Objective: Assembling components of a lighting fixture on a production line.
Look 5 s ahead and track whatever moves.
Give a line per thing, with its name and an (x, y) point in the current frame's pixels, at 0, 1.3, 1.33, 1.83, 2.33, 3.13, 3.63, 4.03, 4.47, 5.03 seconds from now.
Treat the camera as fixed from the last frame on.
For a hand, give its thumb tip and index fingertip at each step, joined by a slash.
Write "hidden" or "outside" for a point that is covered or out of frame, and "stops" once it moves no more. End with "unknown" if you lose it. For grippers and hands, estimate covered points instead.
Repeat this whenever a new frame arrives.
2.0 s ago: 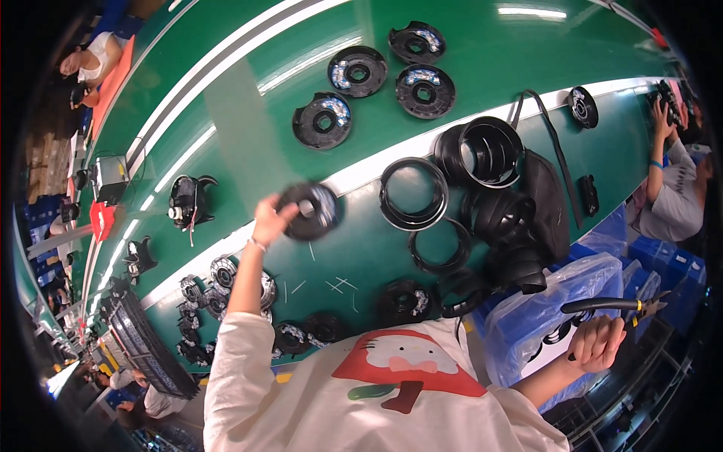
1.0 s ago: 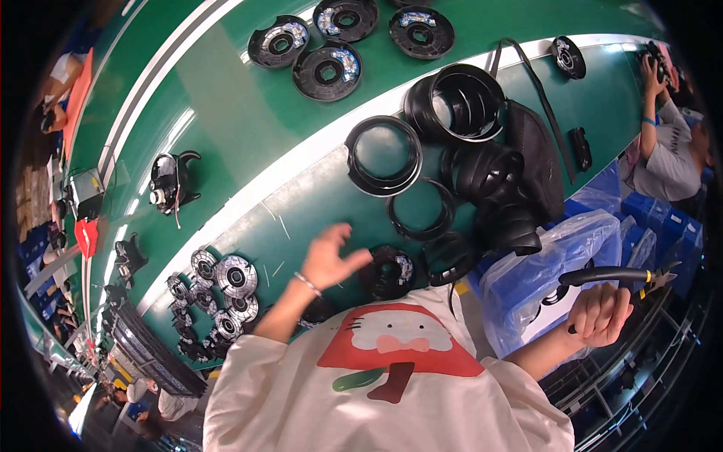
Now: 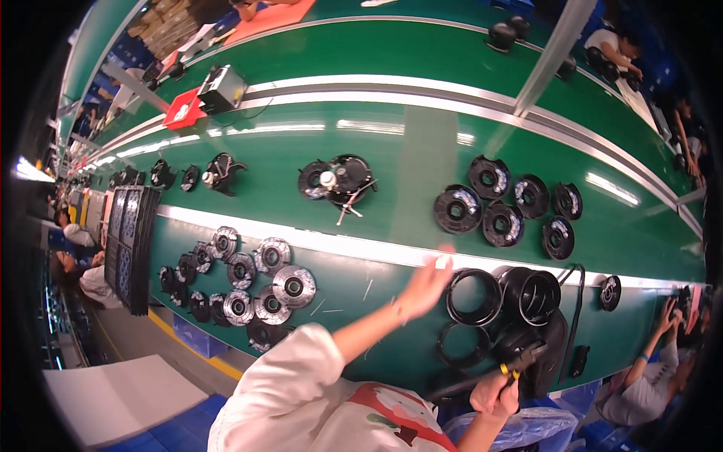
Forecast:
cutting pliers with black and yellow handles: (511, 368) (406, 223) (409, 224) (424, 228) (412, 216) (381, 196) (313, 183) (305, 180) (308, 186) (330, 178)
black disc with circuit board: (316, 181) (316, 181) (316, 181) (316, 181) (316, 181) (364, 185) (323, 265) (321, 276) stops
left hand: (448, 261)/(444, 247) (395, 198)/(390, 190) (394, 199)/(390, 191) (398, 191)/(393, 188) (404, 194)/(398, 192) (376, 204)/(381, 194) (329, 284)/(330, 277) (293, 172)/(294, 167) (300, 176)/(297, 173) (291, 164)/(291, 163)
right hand: (511, 391)/(488, 403) (402, 253)/(421, 224) (404, 255)/(424, 226) (417, 257)/(439, 229) (411, 242)/(426, 222) (384, 227)/(396, 193) (330, 206)/(331, 173) (321, 199)/(327, 174) (322, 206)/(330, 181) (344, 199)/(349, 177)

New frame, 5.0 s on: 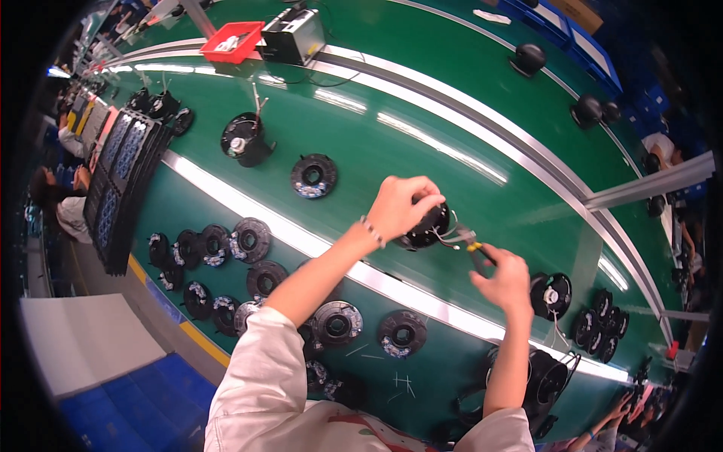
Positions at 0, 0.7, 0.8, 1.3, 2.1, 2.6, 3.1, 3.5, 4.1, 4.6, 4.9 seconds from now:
cutting pliers with black and yellow handles: (474, 246) (427, 370) (402, 378) (352, 344) stops
black disc with circuit board: (402, 333) (402, 333) (402, 334) (404, 344) (456, 427) (463, 427) (453, 440) (463, 444) (468, 446) outside outside
black plastic ring: hidden hidden hidden (466, 447) (468, 433) (469, 426) (455, 436) outside (468, 444) outside outside
left hand: (440, 209)/(435, 205) (385, 338)/(387, 318) (394, 330)/(397, 306) (388, 334)/(385, 327) (432, 431)/(444, 408) (434, 432)/(449, 403) (431, 391)/(452, 393) (434, 389)/(464, 394) (428, 394)/(462, 391) (434, 410)/(468, 391) (410, 409)/(460, 393)
right hand: (479, 275)/(489, 249) (432, 408)/(462, 387) (414, 417)/(442, 401) (437, 437)/(447, 435) (494, 428)/(499, 426) (437, 435)/(505, 400) (419, 445)/(493, 411) outside/(499, 415) (422, 444)/(500, 408) outside/(501, 422) (410, 448)/(491, 416)

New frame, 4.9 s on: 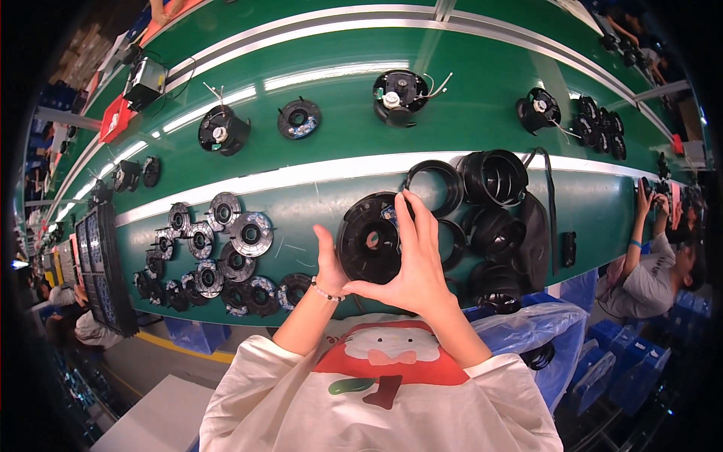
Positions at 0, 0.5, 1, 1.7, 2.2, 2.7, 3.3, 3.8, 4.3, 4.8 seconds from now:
black disc with circuit board: (373, 238) (381, 211) (342, 117) (355, 107) stops
black disc with circuit board: (298, 119) (298, 119) (298, 119) (294, 114) (286, 217) (260, 231) (255, 239) (239, 244) (230, 244) (237, 237)
black plastic ring: (373, 238) (380, 213) (344, 118) (355, 107) stops
black plastic ring: hidden (426, 295) (426, 295) (408, 303) (314, 218) (288, 222) (286, 232) (261, 241) (247, 243) (247, 237)
left hand: (305, 223)/(376, 204) (357, 227)/(375, 191) (332, 108)/(335, 100) (311, 117)/(305, 96) (305, 220)/(298, 201) (291, 234)/(287, 209) (273, 243)/(278, 215) (247, 217)/(278, 214) (217, 216)/(269, 211) (237, 229)/(262, 208)
right hand: (354, 284)/(403, 194) (348, 254)/(419, 194) (432, 285)/(439, 275) (432, 297)/(432, 291) (365, 222)/(368, 208) (290, 250)/(344, 184) (278, 250)/(333, 196) (254, 276)/(294, 202) (246, 277)/(262, 201) (242, 268)/(268, 206)

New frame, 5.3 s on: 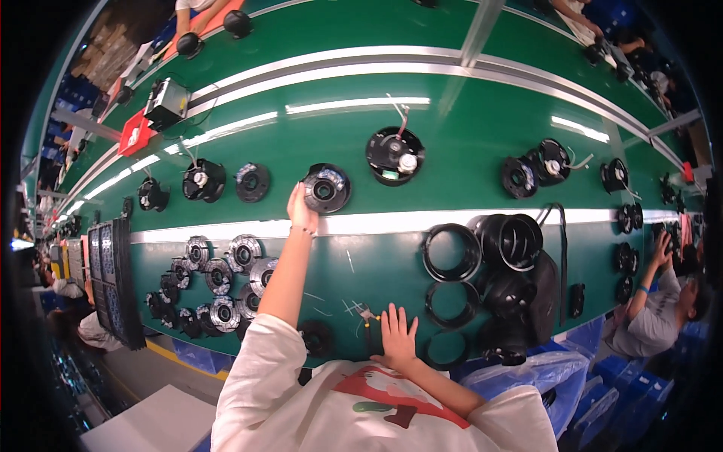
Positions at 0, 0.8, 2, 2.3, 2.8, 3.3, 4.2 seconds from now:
cutting pliers with black and yellow handles: (371, 320) (390, 313) (441, 134) (443, 139) (361, 148) (318, 318) (305, 355)
black disc with circuit board: (325, 189) (345, 177) stops
black disc with circuit board: (252, 182) (252, 182) (252, 182) (252, 182) (252, 182) (280, 198) (297, 302)
black plastic ring: (325, 189) (345, 177) stops
black plastic ring: (446, 348) (446, 348) (446, 348) (446, 348) (446, 348) (446, 348) (402, 349)
left hand: (302, 184)/(304, 180) (353, 137)/(349, 129) (416, 144)/(416, 143) (420, 144)/(420, 144) (316, 215)/(318, 204) (292, 193)/(294, 176) (280, 281)/(289, 273)
right hand: (373, 358)/(388, 313) (408, 334)/(395, 314) (462, 142)/(455, 126) (471, 146)/(466, 138) (416, 183)/(408, 150) (336, 341)/(343, 318) (416, 347)/(421, 333)

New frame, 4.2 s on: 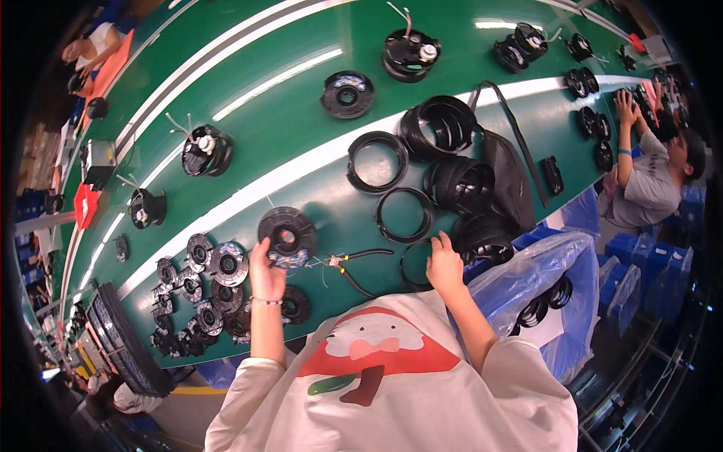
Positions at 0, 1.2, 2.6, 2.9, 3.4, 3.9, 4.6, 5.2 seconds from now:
cutting pliers with black and yellow handles: (345, 263) (345, 263) (345, 263) (345, 263) (345, 263) (345, 263) (345, 263) (315, 269)
black disc with circuit board: (287, 237) (305, 237) (296, 226) (304, 226) (289, 233) (283, 218) (263, 129) (264, 90)
black plastic ring: (423, 264) (325, 231) (311, 225) (315, 225) (299, 231) (291, 218) (264, 129) (264, 90)
left hand: (265, 240)/(272, 228) (330, 255)/(311, 226) (273, 206)/(315, 190) (271, 205)/(321, 185) (252, 217)/(308, 196) (268, 218)/(293, 189) (248, 136)/(247, 127) (226, 121)/(221, 109)
right hand: (435, 258)/(435, 241) (324, 270)/(358, 186) (309, 274)/(348, 178) (309, 274)/(336, 177) (296, 276)/(313, 179) (283, 254)/(327, 178) (331, 307)/(325, 261) (352, 292)/(347, 261)

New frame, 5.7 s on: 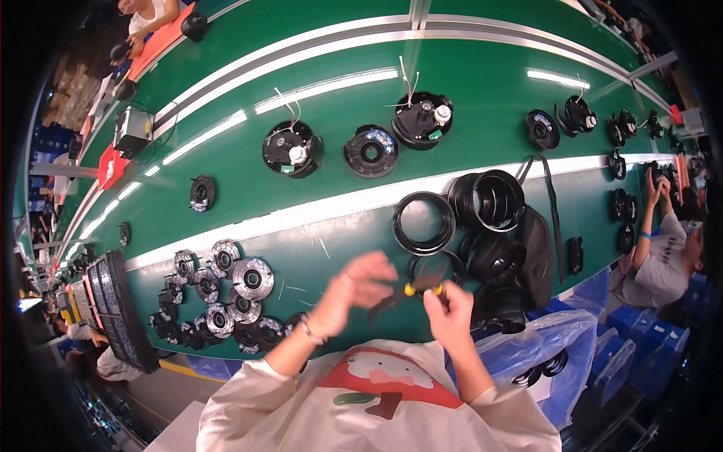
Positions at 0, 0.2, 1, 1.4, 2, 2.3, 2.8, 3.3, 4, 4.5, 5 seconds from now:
cutting pliers with black and yellow handles: (423, 288) (418, 264) (449, 82) (447, 85) (468, 79) (381, 82) (346, 110) (357, 110) (311, 323) (319, 318) (319, 318)
black disc with circuit board: (202, 193) (202, 193) (202, 193) (202, 193) (202, 193) (202, 193) (202, 193) (202, 193) (202, 193) (273, 185) (276, 239)
black plastic ring: (435, 272) (435, 272) (435, 272) (435, 272) (435, 272) (435, 272) (435, 272) (435, 272) (435, 272) (435, 272) (383, 289)
left hand: (352, 270)/(377, 257) (405, 308)/(405, 290) (411, 114)/(407, 112) (413, 109)/(414, 110) (398, 131)/(400, 134) (312, 206)/(311, 201) (332, 123)/(328, 121) (346, 120)/(343, 115) (300, 231)/(288, 226) (269, 177)/(262, 156) (282, 231)/(275, 219)
right hand: (416, 297)/(424, 300) (396, 299)/(407, 244) (473, 86)/(457, 76) (471, 89)/(456, 81) (493, 92)/(480, 76) (426, 94)/(400, 71) (380, 113)/(368, 102) (387, 115)/(380, 104) (330, 338)/(322, 313) (357, 305)/(353, 294) (405, 275)/(403, 273)

